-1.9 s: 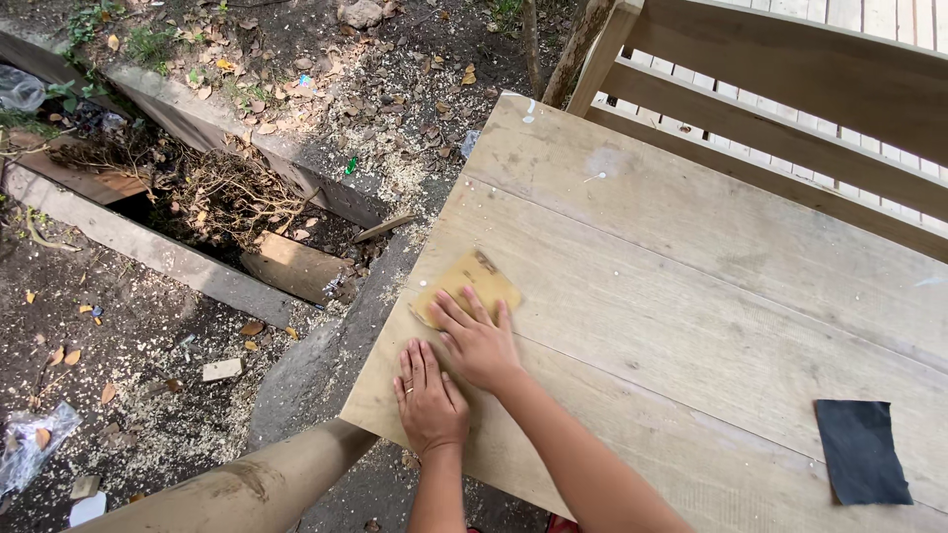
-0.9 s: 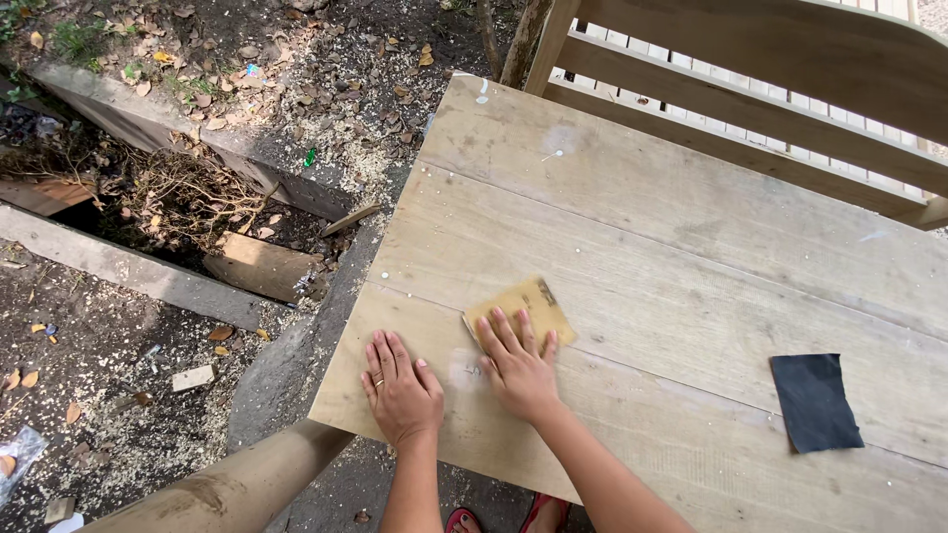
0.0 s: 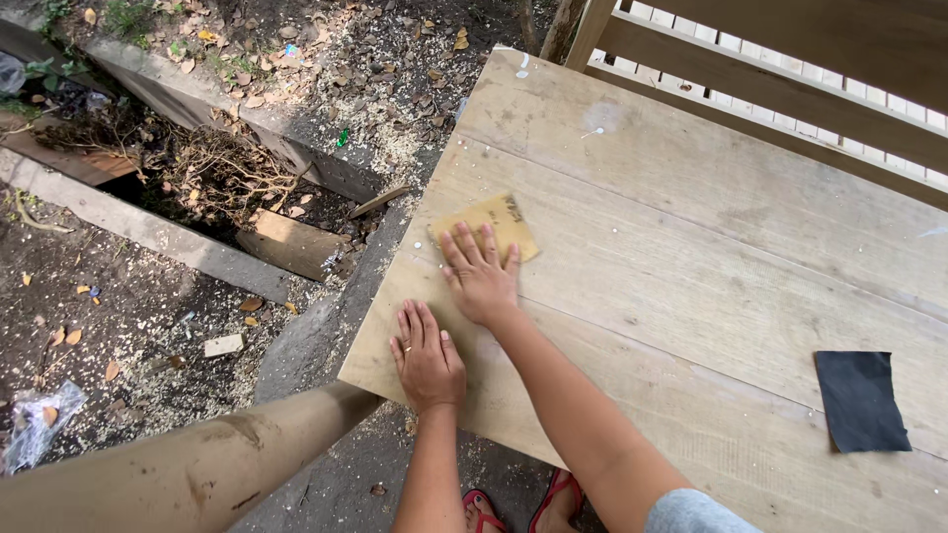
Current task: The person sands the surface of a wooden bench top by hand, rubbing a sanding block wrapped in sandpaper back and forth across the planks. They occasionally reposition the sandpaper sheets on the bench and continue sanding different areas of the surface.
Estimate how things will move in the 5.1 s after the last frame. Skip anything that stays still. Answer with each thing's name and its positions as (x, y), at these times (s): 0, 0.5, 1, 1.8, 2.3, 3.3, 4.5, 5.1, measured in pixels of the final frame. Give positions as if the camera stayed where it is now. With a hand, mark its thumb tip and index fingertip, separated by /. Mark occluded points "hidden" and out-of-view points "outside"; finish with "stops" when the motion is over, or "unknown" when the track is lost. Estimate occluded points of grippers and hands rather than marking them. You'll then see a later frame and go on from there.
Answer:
yellow-backed sandpaper sheet: (484, 237) (608, 406) (448, 341) (705, 363) (712, 380) (716, 398) (747, 328) (702, 242)
dark gray sandpaper sheet: (861, 401) (861, 401) (861, 401) (861, 401) (861, 401) (861, 401) (927, 428) outside
left hand: (444, 333)/(418, 302) (404, 364)/(372, 335) (463, 391)/(429, 353) (633, 392)/(610, 370) (671, 389)/(628, 369) (630, 407)/(594, 379) (632, 407)/(599, 375) (658, 361)/(629, 328)
right hand: (439, 264)/(437, 223) (567, 451)/(551, 409) (432, 408)/(401, 361) (770, 324)/(737, 322) (715, 416)/(701, 376) (725, 427)/(709, 379) (755, 357)/(748, 304) (706, 278)/(696, 232)

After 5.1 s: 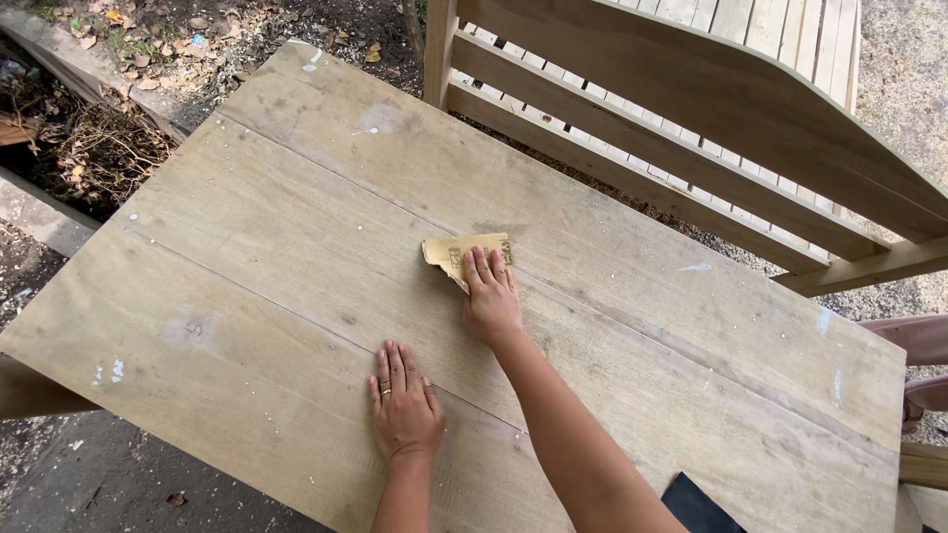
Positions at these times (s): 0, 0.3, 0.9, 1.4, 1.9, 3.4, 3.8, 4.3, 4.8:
yellow-backed sandpaper sheet: (468, 258) (482, 347) (467, 332) (472, 355) (510, 381) (523, 273) (558, 342) (544, 322) (353, 436)
left hand: (424, 376)/(400, 340) (424, 378)/(399, 341) (426, 382)/(399, 343) (426, 383)/(400, 344) (425, 378)/(398, 339) (423, 378)/(396, 341) (425, 378)/(399, 340) (422, 364)/(392, 328) (358, 369)/(340, 336)
right hand: (469, 294)/(465, 248) (482, 372)/(480, 327) (471, 357)/(468, 310) (476, 380)/(471, 330) (516, 408)/(502, 349) (524, 308)/(524, 253) (562, 369)/(559, 322) (544, 354)/(526, 312) (390, 464)/(368, 439)

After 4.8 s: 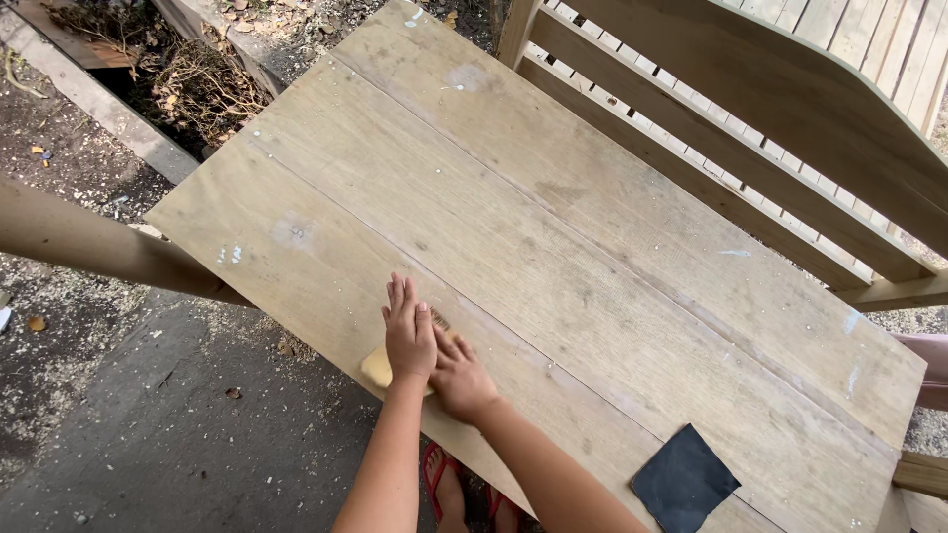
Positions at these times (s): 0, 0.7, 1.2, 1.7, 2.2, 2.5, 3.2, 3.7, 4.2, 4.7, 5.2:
yellow-backed sandpaper sheet: (406, 355) (552, 407) (494, 358) (515, 359) (563, 422) (483, 306) (480, 301) (539, 383) (537, 381) (454, 300) (499, 354)
left hand: (423, 294)/(409, 266) (461, 379)/(433, 352) (471, 408)/(430, 387) (483, 395)/(458, 363) (487, 405)/(459, 372) stops
right hand: (434, 384)/(417, 361) (567, 437)/(535, 397) (516, 383)/(474, 349) (524, 377)/(488, 345) (575, 445)/(544, 404) (495, 328)/(462, 288) (499, 331)/(467, 295) (555, 410)/(525, 371) (553, 412)/(523, 367) (473, 328)/(441, 293) (515, 380)/(484, 344)

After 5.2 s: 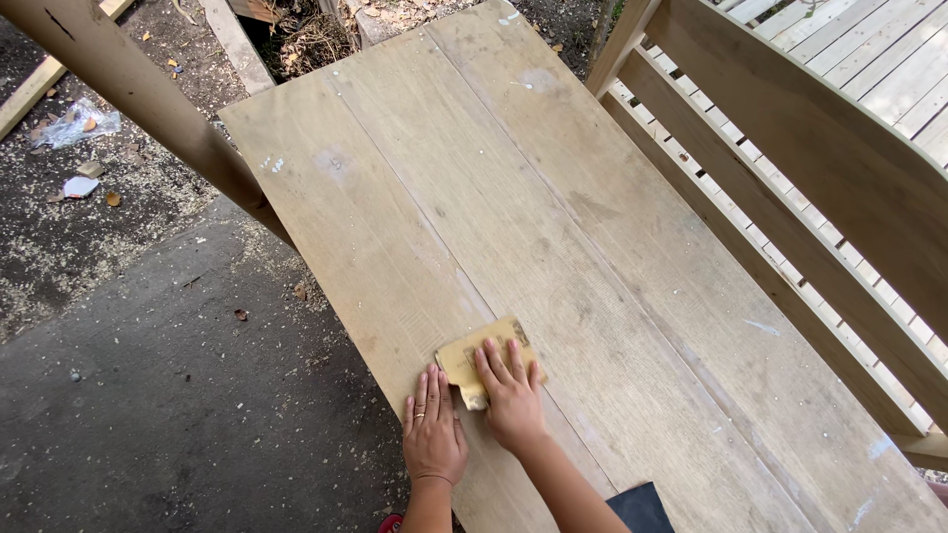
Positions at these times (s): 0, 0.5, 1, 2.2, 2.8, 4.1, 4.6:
yellow-backed sandpaper sheet: (487, 360) (468, 353) (363, 304) (358, 323) (293, 204) (343, 262) (359, 275)
left hand: (454, 413)/(441, 370) (462, 402)/(438, 363) (357, 301)/(355, 291) (391, 333)/(371, 299) (326, 210)/(307, 187) (369, 270)/(354, 246) (384, 289)/(371, 262)
right hand: (494, 391)/(476, 345) (464, 388)/(456, 339) (360, 283)/(359, 289) (398, 282)/(410, 241) (408, 284)/(412, 249) (410, 276)/(409, 242) (416, 281)/(411, 246)

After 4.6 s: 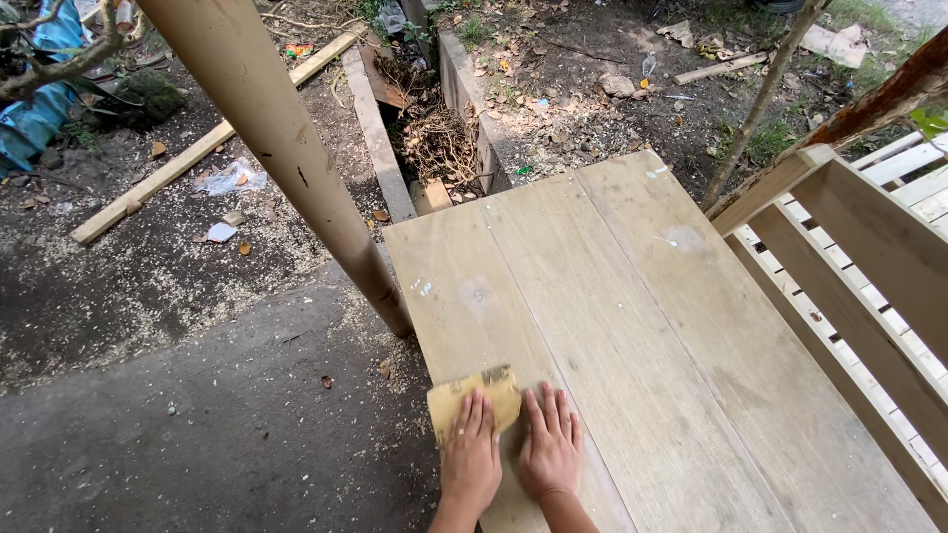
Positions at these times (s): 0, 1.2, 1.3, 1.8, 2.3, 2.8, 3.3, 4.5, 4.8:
yellow-backed sandpaper sheet: (474, 406) (423, 320) (410, 288) (444, 373) (394, 258) (452, 347) (458, 252) (455, 305) (436, 227)
left hand: (497, 428)/(486, 394) (447, 336)/(437, 305) (438, 298)/(425, 272) (471, 391)/(459, 357) (419, 259)/(404, 239) (470, 368)/(463, 338) (479, 267)/(471, 243) (466, 324)/(467, 296) (458, 238)/(452, 214)
right hand: (530, 425)/(529, 385) (534, 432)/(532, 394) (534, 436)/(534, 398) (539, 434)/(538, 395) (506, 344)/(512, 307) (511, 352)/(512, 318) (507, 358)/(510, 323) (512, 359)/(535, 324) (511, 358)/(534, 325)

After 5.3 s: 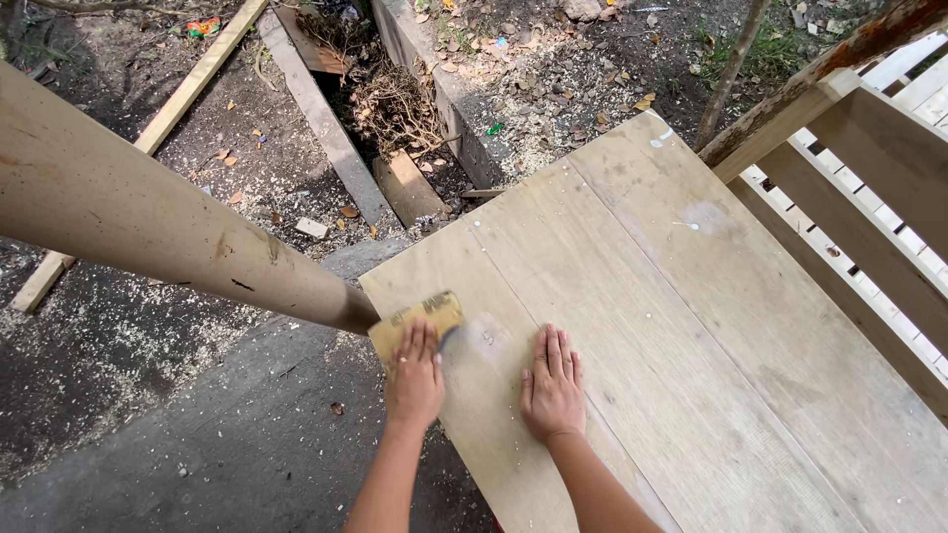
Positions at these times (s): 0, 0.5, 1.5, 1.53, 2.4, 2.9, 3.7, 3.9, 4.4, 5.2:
yellow-backed sandpaper sheet: (416, 329) (469, 362) (422, 316) (413, 303) (487, 424) (673, 500) outside (618, 507) (604, 465) (588, 452)
left hand: (439, 349)/(428, 314) (494, 384)/(482, 347) (443, 332)/(437, 302) (438, 318)/(430, 290) (512, 460)/(502, 417) (673, 519)/outside (555, 511)/(540, 483) (549, 490)/(525, 453) (551, 480)/(521, 441) (553, 490)/(524, 445)
right hand: (527, 370)/(546, 329) (527, 367)/(546, 327) (526, 371)/(543, 329) (526, 372)/(543, 330) (570, 445)/(590, 406) outside/(765, 509) outside/(622, 529) outside/(599, 494) (589, 505)/(566, 454) (569, 497)/(557, 453)

